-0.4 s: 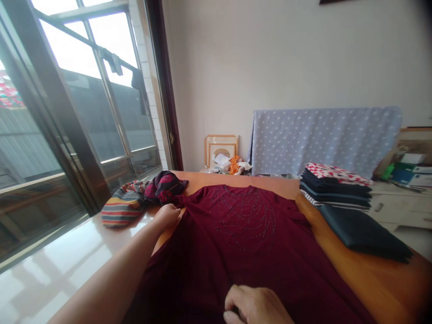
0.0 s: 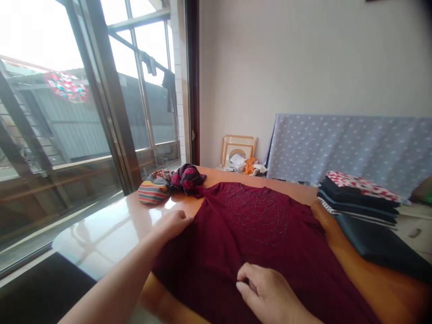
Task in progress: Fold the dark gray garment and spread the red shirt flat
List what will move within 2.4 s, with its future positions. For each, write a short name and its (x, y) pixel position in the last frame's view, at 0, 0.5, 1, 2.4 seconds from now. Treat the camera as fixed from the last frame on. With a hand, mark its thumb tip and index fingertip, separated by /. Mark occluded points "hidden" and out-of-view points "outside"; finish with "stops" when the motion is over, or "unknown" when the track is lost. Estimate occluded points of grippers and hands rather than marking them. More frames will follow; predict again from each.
dark red shirt: (246, 245) (245, 245) (250, 253) (244, 253)
left hand: (191, 219)/(184, 225) (176, 224)/(172, 230) (172, 239)/(166, 246) (223, 199)/(221, 201)
right hand: (244, 286)/(242, 288) (242, 293)/(239, 291) (241, 295)/(237, 289) outside

